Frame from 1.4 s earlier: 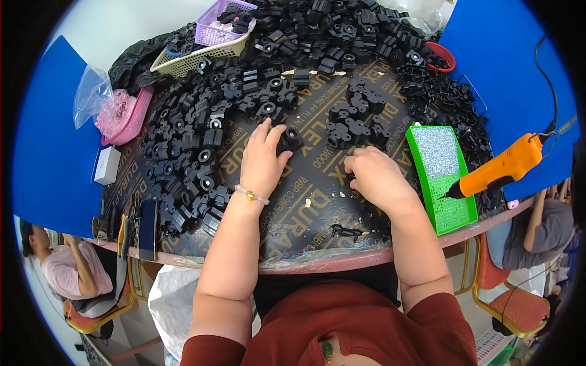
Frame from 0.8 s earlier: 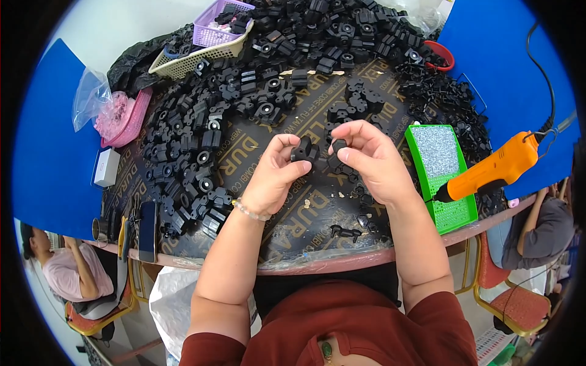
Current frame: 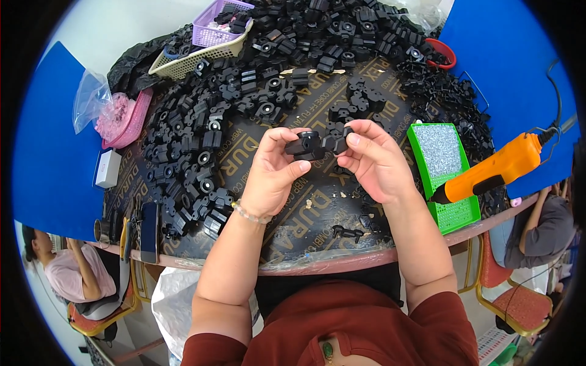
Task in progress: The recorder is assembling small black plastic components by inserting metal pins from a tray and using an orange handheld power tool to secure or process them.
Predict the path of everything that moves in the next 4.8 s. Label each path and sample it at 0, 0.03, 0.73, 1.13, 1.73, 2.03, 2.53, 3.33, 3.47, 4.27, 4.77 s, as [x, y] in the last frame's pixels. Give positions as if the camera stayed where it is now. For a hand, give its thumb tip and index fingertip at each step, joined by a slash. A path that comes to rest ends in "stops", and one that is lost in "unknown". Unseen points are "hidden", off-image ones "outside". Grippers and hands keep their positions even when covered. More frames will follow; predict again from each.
black plastic housing with metal bearing: [306, 145] [306, 144] [310, 149] [314, 148] [307, 149] [308, 147] [324, 143] [331, 139] stops
black plastic cover plate: [336, 141] [335, 142] [333, 146] [333, 152] [325, 154] [324, 150] [324, 145] [331, 141] stops
black plastic housing with metal bearing: [267, 112] [267, 112] [267, 112] [267, 112] [267, 112] [267, 112] [267, 112] [291, 140] [298, 143] [312, 149] [312, 150]
black plastic cover plate: hidden hidden hidden hidden hidden hidden hidden hidden [346, 169] [339, 141] [334, 154]
left hand: [310, 166]/[295, 136] [311, 166]/[296, 137] [314, 170]/[301, 144] [316, 166]/[300, 147] [314, 167]/[294, 148] [317, 168]/[300, 125] [292, 148]/[287, 114] [294, 147]/[283, 125] [302, 151]/[290, 128] [305, 153]/[306, 124] [310, 158]/[310, 127]
right hand: [352, 135]/[348, 126] [351, 136]/[347, 127] [343, 141]/[341, 132] [346, 147]/[350, 139] [346, 149]/[347, 141] [347, 144]/[342, 130] [330, 156]/[329, 126] [348, 163]/[356, 151] [349, 176]/[353, 162] [352, 135]/[344, 124] [343, 142]/[335, 133]

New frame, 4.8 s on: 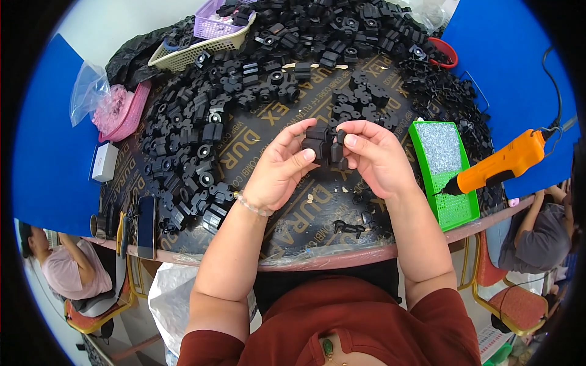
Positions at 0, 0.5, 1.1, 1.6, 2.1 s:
black plastic housing with metal bearing: [317, 144] [320, 145] [349, 155] [377, 133] [381, 145]
black plastic cover plate: [338, 149] [336, 151] [352, 154] [378, 133] [382, 145]
black plastic housing block: [213, 217] [213, 217] [213, 217] [230, 196] [246, 177]
left hand: [314, 152]/[313, 121] [318, 157]/[316, 120] [327, 171]/[322, 135] [267, 189]/[256, 160] [257, 197]/[251, 161]
right hand: [348, 137]/[339, 128] [343, 145]/[338, 133] [351, 161]/[357, 143] [372, 138]/[380, 129] [349, 192]/[352, 179]

